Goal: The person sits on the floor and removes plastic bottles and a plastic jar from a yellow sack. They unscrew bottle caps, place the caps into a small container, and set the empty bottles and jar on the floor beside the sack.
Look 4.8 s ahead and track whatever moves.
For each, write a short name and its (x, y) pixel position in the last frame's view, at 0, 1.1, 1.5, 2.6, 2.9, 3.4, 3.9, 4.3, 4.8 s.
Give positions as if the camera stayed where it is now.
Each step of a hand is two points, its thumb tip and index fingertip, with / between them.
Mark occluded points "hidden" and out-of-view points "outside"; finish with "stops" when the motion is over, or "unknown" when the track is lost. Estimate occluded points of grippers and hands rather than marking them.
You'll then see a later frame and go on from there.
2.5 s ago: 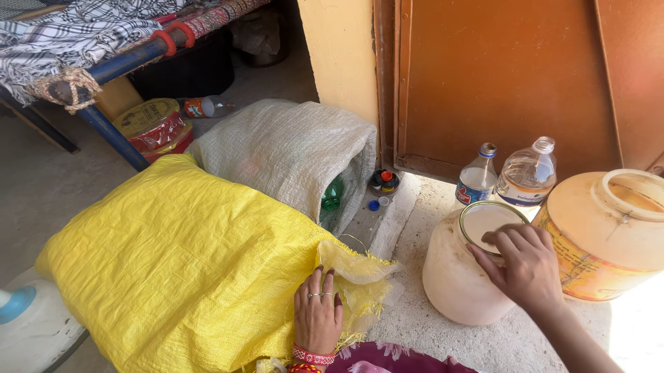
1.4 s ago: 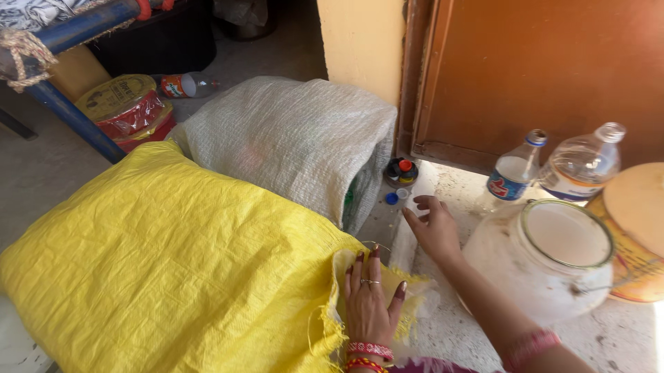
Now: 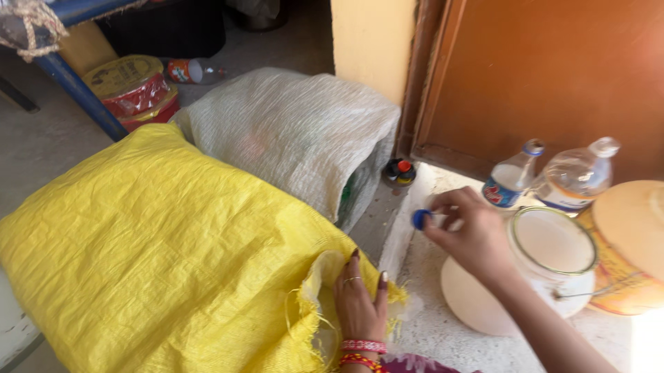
round brown lid: (399, 174) (399, 174) (399, 174) (392, 176) (386, 183) (388, 194) (383, 249) (411, 303) (420, 318)
handful of black bottle caps: (400, 169) (400, 169) (400, 169) (392, 173) (387, 181) (388, 192) (385, 247) (413, 300) (446, 318)
left hand: (386, 275)/(355, 251) (383, 280)/(354, 262) (389, 273)/(362, 253) (380, 255)/(361, 236) (381, 256)/(359, 236) (377, 252)/(350, 233) (360, 265)/(364, 250) (384, 299)/(404, 279) (425, 309)/(408, 287)
right hand: (431, 226)/(438, 212) (546, 238)/(547, 235) (453, 185)/(457, 178) (392, 199)/(403, 164) (380, 207)/(400, 167) (381, 211)/(389, 183) (376, 270)/(379, 225) (404, 327)/(411, 271) (462, 303)/(437, 287)

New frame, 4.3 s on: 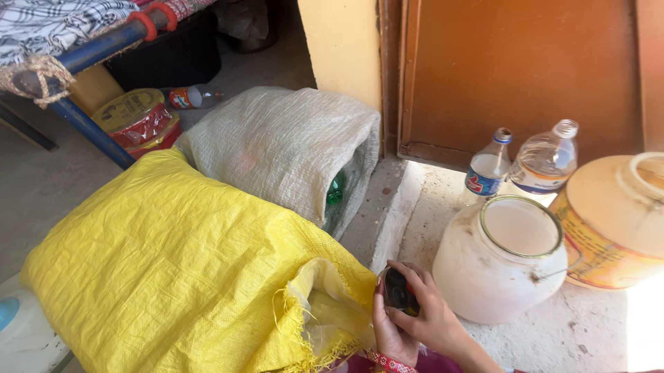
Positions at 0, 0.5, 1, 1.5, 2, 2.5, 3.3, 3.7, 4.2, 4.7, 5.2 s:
round brown lid: (397, 291) (403, 303) (389, 305) (386, 306) (393, 302) (394, 308) (398, 316) (398, 317) (399, 317) (399, 316) (399, 310)
handful of black bottle caps: (399, 289) (430, 302) (442, 298) (442, 297) (426, 280) (502, 229) hidden hidden hidden hidden hidden
bunch of multicoloured bottle caps: hidden hidden (392, 303) (388, 303) (396, 301) (398, 307) (403, 315) (403, 317) (404, 316) (403, 316) (403, 310)
left hand: (376, 291)/(394, 271) (409, 296)/(395, 278) (355, 303)/(385, 281) (351, 306)/(379, 279) (360, 299)/(388, 278) (360, 302)/(389, 282) (364, 306)/(393, 287) (364, 307)/(392, 288) (362, 308)/(392, 289) (363, 307)/(392, 288) (363, 302)/(393, 280)
right hand: (389, 313)/(393, 262) (446, 288)/(423, 275) (460, 285)/(438, 272) (463, 285)/(442, 274) (442, 262)/(426, 258) (513, 207)/(494, 210) (492, 224)/(493, 226) (484, 233)/(479, 232) (491, 247)/(481, 239) (487, 237)/(491, 241) (510, 223)/(503, 216)

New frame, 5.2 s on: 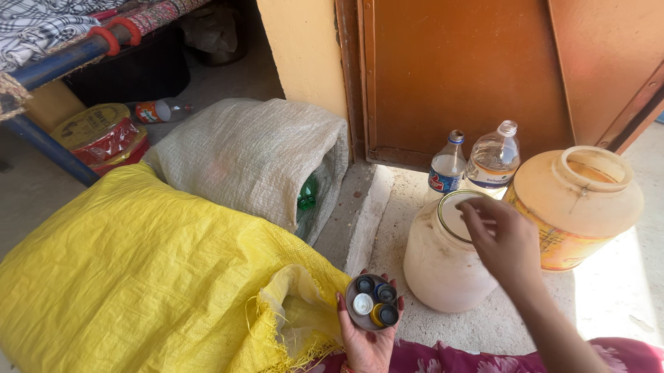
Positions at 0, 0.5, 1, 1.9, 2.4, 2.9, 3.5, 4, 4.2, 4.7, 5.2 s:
round brown lid: (370, 303) (405, 282) (399, 277) (355, 300) (362, 302) (362, 302) (365, 302) (360, 309) (364, 313) (415, 246) (494, 213)
bunch of multicoloured bottle caps: (373, 301) (398, 294) (422, 286) (479, 192) (472, 202) (476, 203) hidden hidden hidden hidden hidden
black bottle cap: hidden hidden hidden (433, 315) (433, 315) (433, 315) (451, 278) (472, 238) hidden hidden hidden
left hand: (336, 297)/(364, 274) (430, 285)/(393, 249) (420, 279)/(389, 246) (333, 294)/(345, 281) (336, 294)/(354, 279) (337, 293)/(355, 280) (340, 295)/(360, 279) (340, 303)/(359, 288) (340, 305)/(354, 296) (398, 242)/(395, 226) (490, 208)/(485, 183)
right hand: (463, 214)/(457, 208) (426, 274)/(404, 266) (430, 271)/(417, 264) (466, 186)/(468, 187) (460, 199)/(467, 200) (468, 196)/(470, 198) (433, 325)/(422, 315) (465, 253)/(472, 230) (482, 231)/(481, 222) (492, 235)/(486, 226) (492, 245)/(534, 213)

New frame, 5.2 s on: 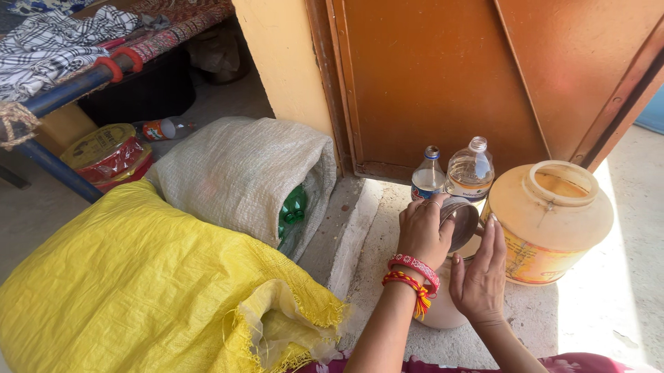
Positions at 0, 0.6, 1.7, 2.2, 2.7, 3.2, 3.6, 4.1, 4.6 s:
round brown lid: (458, 224) (462, 249) hidden hidden hidden hidden hidden hidden hidden
white plastic jar: (444, 276) (444, 276) (421, 249) (428, 254) (578, 268) outside outside outside (660, 231)
left hand: (453, 218)/(448, 195) (446, 242)/(447, 228) (385, 279)/(376, 259) (385, 288)/(370, 262) (534, 309)/(489, 246) outside outside (636, 306)/(630, 253) (555, 295)/(544, 251)
right hand: (457, 255)/(492, 223) (459, 257)/(492, 224) (411, 241)/(447, 228) (432, 244)/(471, 233) (620, 265)/outside outside outside outside (653, 232)/outside

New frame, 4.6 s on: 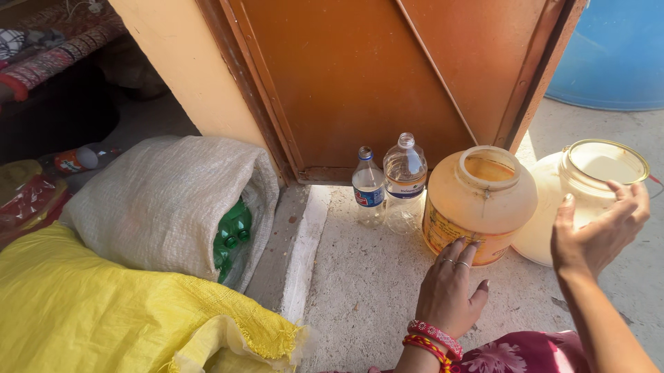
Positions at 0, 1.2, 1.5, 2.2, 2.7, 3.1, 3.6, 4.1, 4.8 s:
clear bottle with black label and blue cap: hidden hidden hidden hidden hidden outside outside (213, 363) (339, 303)
yellow woven sack: (104, 313) (100, 358) (100, 348) (69, 355) (85, 350) (84, 349) (69, 361) outside (55, 359)
left hand: (486, 284)/(472, 241) outside/(161, 372) outside outside outside outside outside outside/(179, 358) outside
right hand: (566, 207)/(608, 195) (303, 349)/(299, 331) outside outside outside outside outside (257, 360)/(253, 332) (406, 280)/(397, 277)

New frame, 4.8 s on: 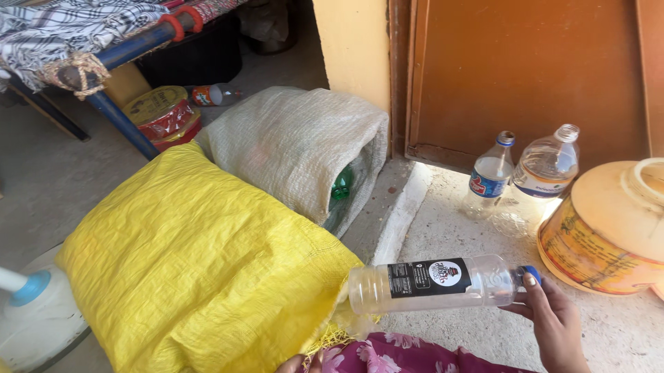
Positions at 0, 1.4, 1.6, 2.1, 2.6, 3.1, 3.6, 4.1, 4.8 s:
clear bottle with black label and blue cap: (441, 284) (426, 318) (422, 316) (425, 318) (423, 316) (424, 316) (422, 311) (420, 311) (451, 294)
left hand: (323, 345)/(307, 336) (424, 340)/(415, 286) (420, 333)/(412, 284) (426, 336)/(413, 282) (427, 328)/(413, 283) (428, 328)/(413, 285) (423, 329)/(409, 279) (418, 329)/(413, 284) (457, 318)/(424, 263)
right hand: (532, 282)/(516, 277) (503, 306)/(502, 323) (505, 295)/(495, 321) (500, 290)/(505, 320) (499, 283)/(500, 315) (497, 289)/(498, 298) (504, 282)/(500, 307) (496, 288)/(495, 303) (463, 323)/(471, 269)

